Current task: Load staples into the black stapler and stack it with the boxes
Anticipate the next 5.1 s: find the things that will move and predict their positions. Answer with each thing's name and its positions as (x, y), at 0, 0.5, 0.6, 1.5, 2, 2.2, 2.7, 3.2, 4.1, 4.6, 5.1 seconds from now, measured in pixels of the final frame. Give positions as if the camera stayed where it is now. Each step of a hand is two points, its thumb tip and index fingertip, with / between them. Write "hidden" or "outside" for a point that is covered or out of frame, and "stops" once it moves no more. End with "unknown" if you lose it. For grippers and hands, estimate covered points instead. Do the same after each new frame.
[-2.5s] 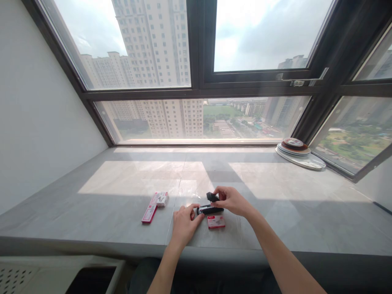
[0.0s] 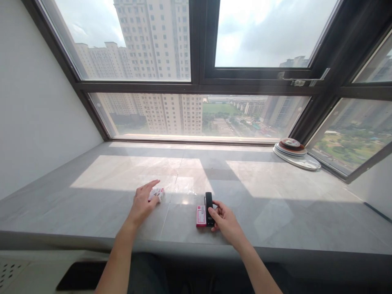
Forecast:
black stapler: (209, 209) (208, 209) (209, 209) (209, 209) (241, 201) (265, 197) (269, 192) (271, 197) stops
pink staple box: (201, 216) (201, 216) (201, 216) (201, 222) (237, 212) (262, 209) stops
pink staple box: hidden (176, 222) (192, 219) (200, 218) (238, 209) (262, 205) stops
pink staple box: hidden (175, 215) (192, 213) (200, 212) (237, 205) (261, 201) (263, 197) stops
small white patterned box: (158, 194) (158, 194) (158, 194) (200, 199) (231, 193) (254, 188) stops
left hand: (159, 196)/(162, 182) (177, 226)/(176, 208) (195, 226)/(195, 205) (198, 193)/(197, 196) (233, 192)/(227, 192) (256, 188)/(249, 188) (234, 199)/(230, 191) (200, 214)/(200, 198) stops
right hand: (212, 208)/(210, 202) (210, 209)/(210, 203) (210, 209)/(210, 203) (204, 227)/(206, 207) (241, 219)/(238, 208) (265, 211)/(263, 207) (261, 202)/(264, 191) (216, 212)/(219, 198) unknown

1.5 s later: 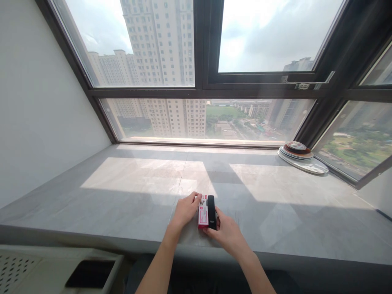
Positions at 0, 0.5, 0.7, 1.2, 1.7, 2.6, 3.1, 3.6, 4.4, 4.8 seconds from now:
black stapler: (211, 212) (244, 204) (268, 200) (272, 196) (274, 201) stops
pink staple box: (203, 224) (240, 216) (265, 212) stops
pink staple box: (203, 220) (240, 212) (265, 209) stops
pink staple box: (203, 214) (240, 208) (264, 204) (266, 201) stops
small white patterned box: (203, 201) (234, 196) (257, 192) stops
left hand: (201, 196)/(200, 198) (236, 195)/(230, 195) (259, 191)/(251, 191) (237, 202)/(233, 194) (203, 216)/(203, 200) stops
right hand: (207, 229)/(209, 209) (243, 222)/(241, 212) (268, 215)/(267, 210) (264, 206)/(267, 194) (219, 215)/(222, 200) unknown

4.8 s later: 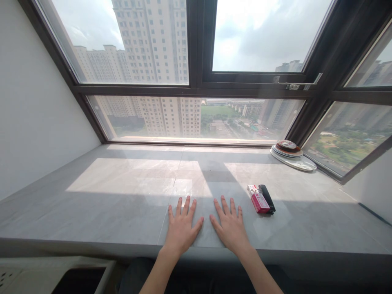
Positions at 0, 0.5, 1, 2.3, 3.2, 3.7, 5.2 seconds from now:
black stapler: (268, 198) (268, 198) (267, 198) (214, 204) (216, 211) (203, 209) (214, 207)
pink staple box: (260, 207) (260, 207) (260, 207) (260, 207) (192, 205) (202, 225) (197, 223)
pink staple box: (262, 201) (262, 201) (262, 201) (165, 196) stops
right hand: (213, 216)/(216, 200) (213, 216)/(216, 201) (267, 189)/(266, 190) (216, 197)/(213, 204) (217, 204)/(219, 198) (199, 210)/(197, 204) (197, 207)/(198, 207)

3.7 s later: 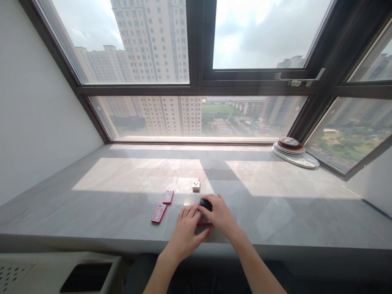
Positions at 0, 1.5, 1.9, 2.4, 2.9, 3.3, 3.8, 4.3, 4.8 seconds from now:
black stapler: (206, 206) (216, 204) (216, 204) (216, 204) (218, 205) (214, 203) (203, 203) (211, 201) (212, 201)
pink staple box: (205, 221) (200, 220) (199, 220) (210, 220) (212, 218) (212, 218) (212, 218) (181, 215) (178, 208)
left hand: (209, 229)/(210, 214) (199, 226)/(200, 217) (198, 225)/(200, 216) (193, 217)/(193, 225) (202, 218)/(204, 216) (204, 215)/(204, 213) (210, 218)/(206, 216) (185, 214)/(180, 214) (183, 206)/(179, 191)
right hand: (201, 207)/(200, 201) (200, 204)/(201, 204) (198, 213)/(197, 215) (224, 216)/(227, 223) (227, 214)/(232, 218) (227, 195)/(225, 192) (202, 205)/(202, 200) (210, 201)/(211, 198) (213, 202)/(212, 200)

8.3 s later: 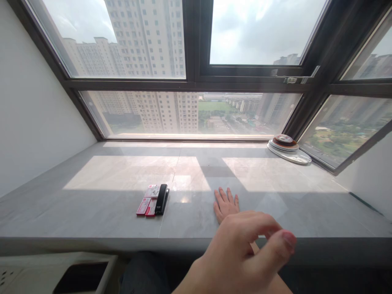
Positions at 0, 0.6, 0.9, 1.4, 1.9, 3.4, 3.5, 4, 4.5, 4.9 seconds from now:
black stapler: (162, 199) (162, 199) (162, 199) (162, 199) (162, 199) (162, 199) (162, 199) (162, 199) (178, 193) (200, 200)
left hand: (265, 240)/(267, 238) (200, 212)/(199, 197) (199, 209)/(199, 196) (201, 209)/(199, 195) (200, 210)/(199, 195) (198, 234)/(198, 213) (198, 238)/(197, 217) (191, 256)/(193, 235) (192, 249)/(192, 228) (204, 225)/(203, 208)

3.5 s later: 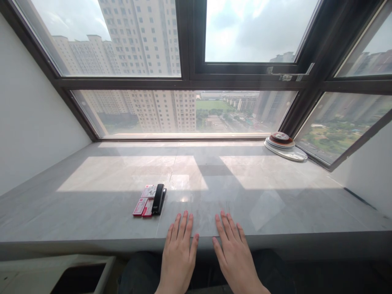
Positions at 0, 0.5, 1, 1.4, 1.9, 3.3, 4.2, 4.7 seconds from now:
black stapler: (159, 199) (159, 199) (175, 192) (197, 198) (210, 194) stops
pink staple box: (148, 209) (148, 209) (148, 209) (148, 209) (148, 209) (208, 212) stops
left hand: (195, 237)/(195, 216) (189, 255)/(191, 234) (190, 248)/(189, 227) (201, 223)/(201, 207) (198, 216)/(198, 199) (199, 219)/(201, 208) (199, 216)/(198, 205) (192, 202)/(189, 197)
right hand: (215, 240)/(216, 218) (169, 205)/(175, 191) (173, 197)/(172, 187) (195, 200)/(192, 193) (233, 185)/(230, 182) (218, 207)/(222, 215) (222, 211)/(219, 205) (207, 218)/(208, 214)

